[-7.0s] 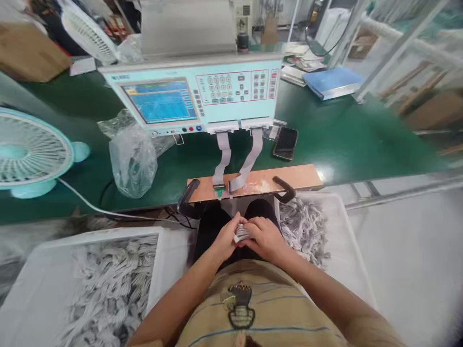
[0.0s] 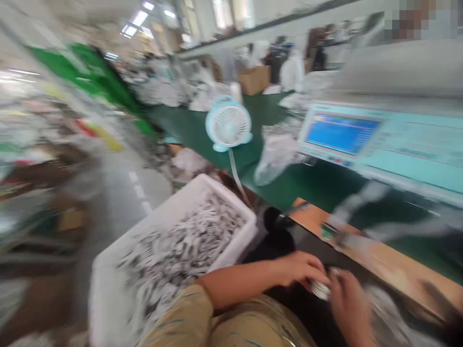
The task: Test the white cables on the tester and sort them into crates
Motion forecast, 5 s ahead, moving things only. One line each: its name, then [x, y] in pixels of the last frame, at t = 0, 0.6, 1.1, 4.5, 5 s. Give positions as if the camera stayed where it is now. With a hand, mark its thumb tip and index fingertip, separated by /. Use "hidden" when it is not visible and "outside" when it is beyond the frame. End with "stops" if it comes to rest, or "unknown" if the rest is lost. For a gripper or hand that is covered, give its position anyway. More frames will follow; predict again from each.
coiled white cable: [321, 288] [326, 269] [332, 268] hidden [327, 261]
coiled white cable: hidden hidden hidden [248, 258] [292, 270]
left hand: [332, 289]/[326, 284] [328, 258]/[325, 261] [326, 256]/[322, 268] [260, 227]/[265, 229] [328, 243]/[316, 252]
right hand: [312, 261]/[310, 255] [338, 258]/[332, 262] [339, 253]/[334, 258] unknown

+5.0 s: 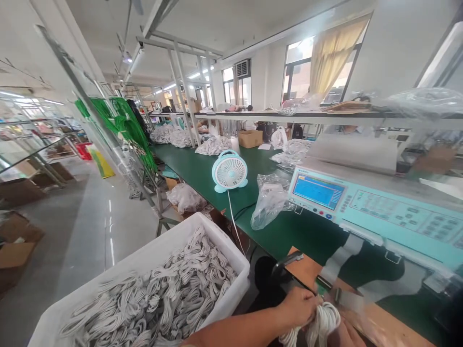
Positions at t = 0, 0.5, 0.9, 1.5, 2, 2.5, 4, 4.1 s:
coiled white cable: [326, 320] outside hidden hidden hidden hidden hidden hidden
coiled white cable: [291, 334] outside outside outside outside [327, 336] [323, 319] [323, 319]
left hand: [324, 297]/[314, 309] [315, 315]/[323, 344] [309, 304]/[312, 318] [317, 324]/[316, 341] [327, 344]/[321, 342] [326, 317]/[322, 320] [322, 301]/[326, 308] [323, 302]/[326, 308]

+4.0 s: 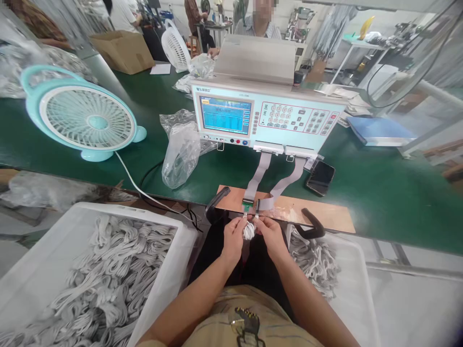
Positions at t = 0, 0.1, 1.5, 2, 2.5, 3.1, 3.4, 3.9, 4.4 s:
coiled white cable: hidden hidden hidden hidden [102, 289] [233, 255] [233, 261] [242, 271] [243, 264]
right hand: [255, 219]/[254, 223] [255, 219]/[253, 222] [254, 218]/[253, 225] [254, 219]/[251, 223] [255, 218]/[251, 223] [255, 219]/[254, 227] [288, 253]/[293, 259] [247, 275]/[242, 277] [252, 262]/[247, 259]

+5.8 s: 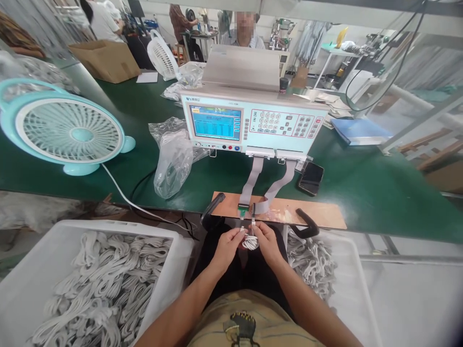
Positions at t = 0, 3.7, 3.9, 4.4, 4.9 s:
coiled white cable: [250, 241] [247, 237] [252, 255] hidden hidden
coiled white cable: hidden [236, 256] [241, 272] [258, 272] [252, 246]
left hand: [246, 232]/[250, 232] [243, 225]/[243, 235] [248, 231]/[248, 242] [254, 245]/[256, 250] [248, 236]/[248, 237]
right hand: [254, 226]/[250, 230] [247, 230]/[246, 231] [258, 236]/[259, 244] [262, 256]/[259, 258] [255, 230]/[253, 235]

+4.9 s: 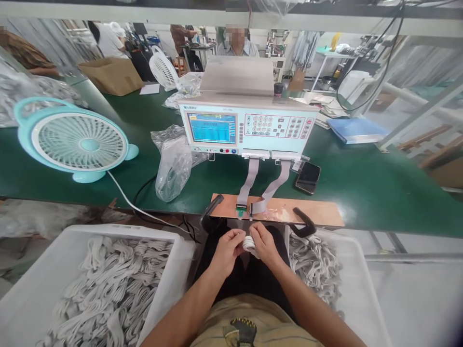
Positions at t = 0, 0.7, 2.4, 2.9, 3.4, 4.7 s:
coiled white cable: hidden hidden hidden [98, 297] [229, 255] [243, 260]
left hand: [245, 235]/[245, 236] [244, 229]/[245, 231] [104, 296]/[101, 297] [96, 278]/[97, 279] [243, 222]/[244, 231] [244, 241]/[245, 233]

